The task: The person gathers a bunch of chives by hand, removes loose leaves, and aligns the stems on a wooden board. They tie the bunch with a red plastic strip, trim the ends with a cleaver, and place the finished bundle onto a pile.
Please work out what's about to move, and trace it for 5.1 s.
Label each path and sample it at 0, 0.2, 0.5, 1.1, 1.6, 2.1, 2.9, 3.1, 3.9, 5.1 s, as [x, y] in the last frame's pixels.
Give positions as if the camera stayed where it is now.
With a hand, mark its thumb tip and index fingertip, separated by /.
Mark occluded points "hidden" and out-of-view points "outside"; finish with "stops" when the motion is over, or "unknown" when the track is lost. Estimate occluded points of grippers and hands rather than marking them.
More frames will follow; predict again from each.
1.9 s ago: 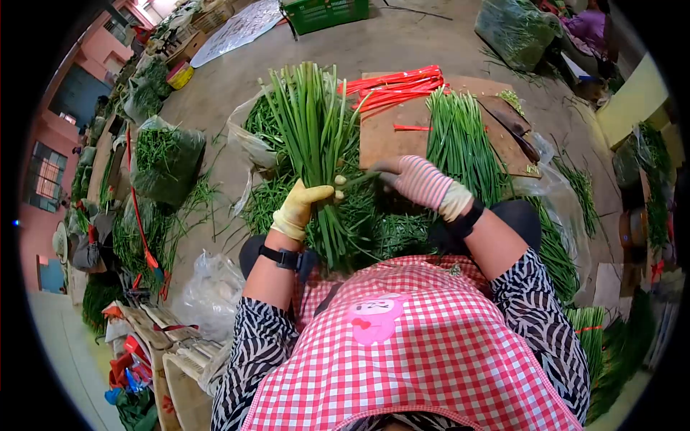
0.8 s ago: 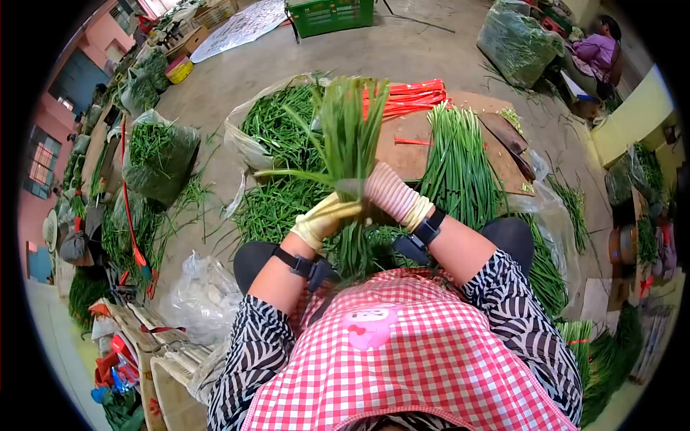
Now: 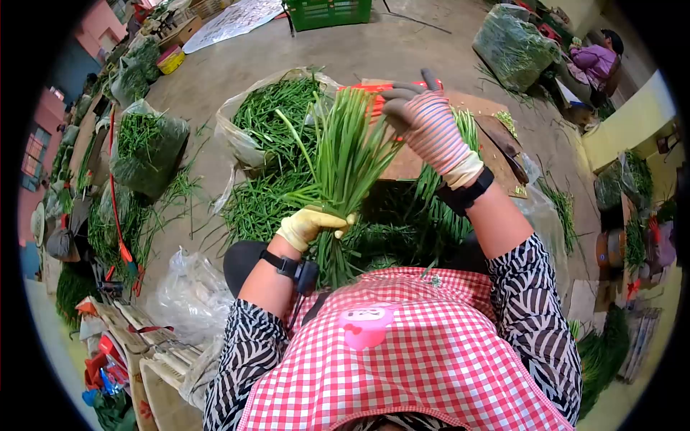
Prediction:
bunch of green chives: [345, 172] [336, 169] [343, 170] [339, 170] [354, 173] [354, 170] [361, 187] [364, 187] [361, 179] [362, 174]
left hand: [345, 222]/[360, 203] [342, 217]/[350, 210] [348, 213]/[356, 209] [349, 211]/[357, 204] [363, 215]/[366, 209] [359, 216]/[365, 207] [366, 222]/[369, 211] [365, 221]/[369, 210] [362, 225]/[368, 215] [365, 214]/[369, 201]
right hand: [390, 120]/[388, 110] [429, 94]/[429, 89] [378, 165]/[384, 153] [400, 184]/[393, 155] [373, 126]/[371, 105] [426, 139]/[420, 130] [387, 155]/[390, 144] [384, 156]/[391, 146] [459, 67]/[462, 60] [404, 153]/[403, 142]

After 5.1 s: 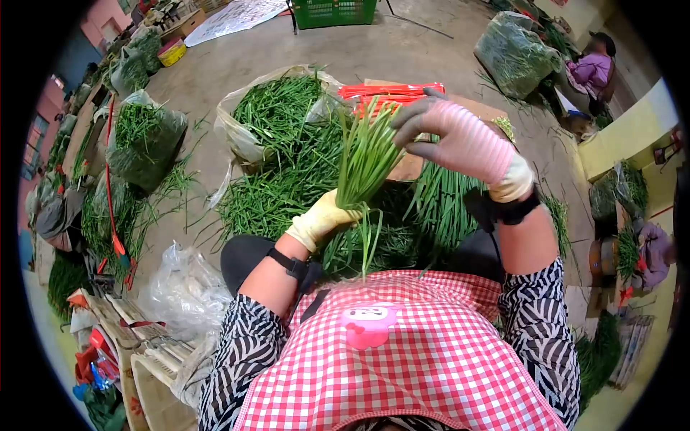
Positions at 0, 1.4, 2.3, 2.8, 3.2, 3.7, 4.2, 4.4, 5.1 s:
bunch of green chives: [362, 172] [333, 163] [362, 159] [351, 171] [349, 160] [364, 138] [374, 210] [394, 238] [330, 198]
left hand: [365, 213]/[368, 200] [342, 198]/[348, 192] [366, 190]/[366, 179] [370, 202]/[374, 196] [375, 183]/[371, 167] [343, 147]/[347, 127] [354, 162]/[368, 146] [365, 170]/[376, 155] [234, 122]/[241, 122]
right hand: [408, 153]/[408, 142] [448, 159]/[448, 151] [336, 192]/[340, 187] [354, 132]/[369, 123] [336, 167]/[349, 140] [386, 169]/[386, 136] [397, 259]/[393, 201] [388, 183]/[374, 158] [435, 112]/[418, 103]

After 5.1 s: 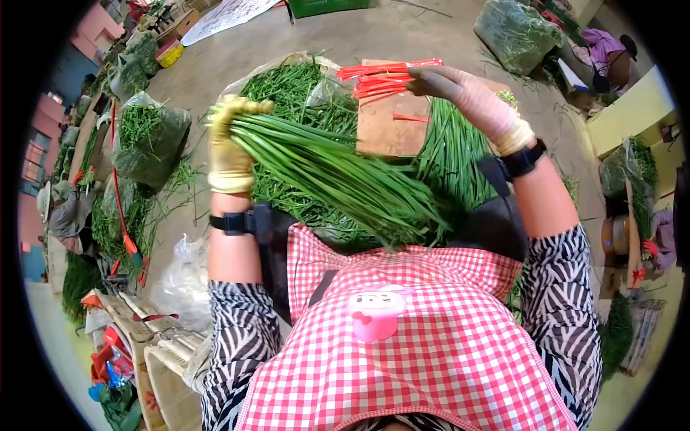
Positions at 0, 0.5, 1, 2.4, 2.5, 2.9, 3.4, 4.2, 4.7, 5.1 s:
bunch of green chives: [329, 172] [270, 139] [266, 141] [166, 167] [164, 177] [276, 169] [313, 139] [316, 169] [327, 187] [324, 188]
left hand: [229, 105]/[236, 105] [160, 134]/[167, 128] [152, 141]/[158, 133] [101, 203]/[107, 196] [99, 203]/[105, 200] [203, 96]/[211, 98] [223, 96]/[229, 82] [279, 106]/[281, 90] [293, 121]/[295, 106] [309, 114]/[313, 107]
right hand: [429, 80]/[413, 73] [428, 146]/[421, 147] [377, 158]/[375, 141] [497, 150]/[491, 156] [498, 140]/[491, 147] [491, 65]/[479, 69] [454, 178]/[452, 171] [326, 199]/[329, 191] [349, 178]/[358, 178] [357, 194]/[352, 191]

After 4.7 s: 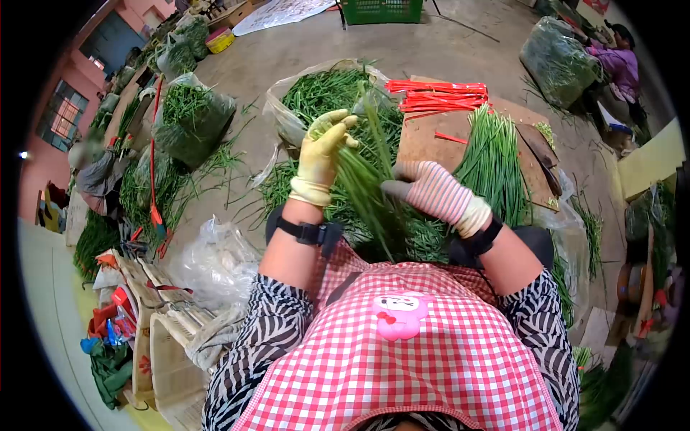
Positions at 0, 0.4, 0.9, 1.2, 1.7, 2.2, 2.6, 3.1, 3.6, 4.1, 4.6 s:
bunch of green chives: [364, 192] [363, 192] [364, 187] [355, 191] [359, 192] [373, 192] [365, 183] [407, 167] [481, 165] [538, 182] [479, 179]
left hand: [341, 125]/[344, 111] [359, 121]/[362, 115] [374, 126]/[374, 122] [362, 129]/[364, 123] [373, 134]/[374, 124] [368, 118]/[373, 104] [371, 110]/[379, 102] [421, 65]/[419, 62] [465, 57]/[442, 48] [421, 139]/[424, 141] [452, 143]/[452, 141]
right hand: [387, 187]/[395, 189] [392, 203]/[387, 200] [393, 154]/[392, 150] [415, 135]/[413, 134] [403, 145]/[401, 147] [395, 146]/[396, 143] [390, 140]/[388, 139] [392, 133]/[393, 105] [504, 94]/[492, 86] [563, 118]/[556, 120] [489, 135]/[505, 144]

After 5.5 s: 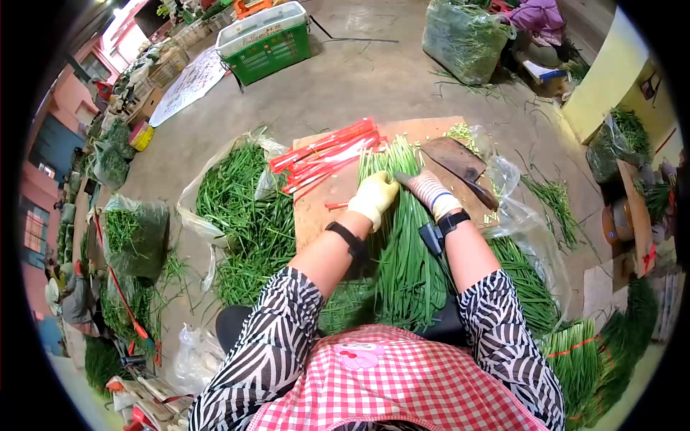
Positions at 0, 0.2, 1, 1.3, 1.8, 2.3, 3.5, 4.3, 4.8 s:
bunch of green chives: [408, 232] [405, 233] [407, 237] [412, 230] [414, 231] [410, 229] [412, 240] [408, 234] [395, 224]
left hand: [396, 183]/[391, 185] [395, 189]/[384, 189] [408, 179]/[417, 164] [417, 194]/[424, 176] [428, 187]/[434, 148] [423, 190]/[423, 151] [423, 190]/[438, 165] [424, 178]/[429, 151] [341, 213]/[333, 217]
right hand: [395, 176]/[408, 171] [397, 182]/[410, 175] [399, 183]/[405, 180] [443, 175]/[442, 179] [427, 177]/[429, 180] [423, 177]/[428, 174] [428, 182]/[433, 180] [421, 168]/[423, 166] [425, 171]/[431, 175]

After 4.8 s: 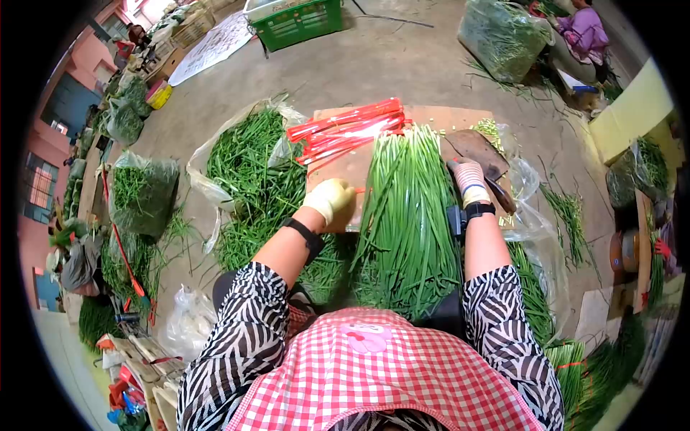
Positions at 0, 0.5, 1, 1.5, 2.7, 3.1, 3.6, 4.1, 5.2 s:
bunch of green chives: [410, 210] [418, 214] [413, 221] [399, 224] [407, 219] stops
red plastic strip: [358, 192] hidden hidden hidden [420, 165] [421, 166] [423, 167] [415, 166] [421, 167]
left hand: [356, 191]/[346, 194] [398, 166]/[391, 177] [410, 161]/[403, 171] [404, 170]/[402, 172] [417, 171]/[418, 172] [440, 160]/[417, 176] [405, 165]/[406, 175] [410, 164]/[409, 174] [416, 162]/[416, 171]
right hand: [448, 161]/[453, 166] [434, 161]/[440, 160] [418, 169]/[423, 167] [409, 162]/[414, 161] [423, 165]/[420, 162] [424, 166]/[420, 161] [433, 156]/[435, 153] [418, 164]/[421, 166] [423, 163]/[424, 167]

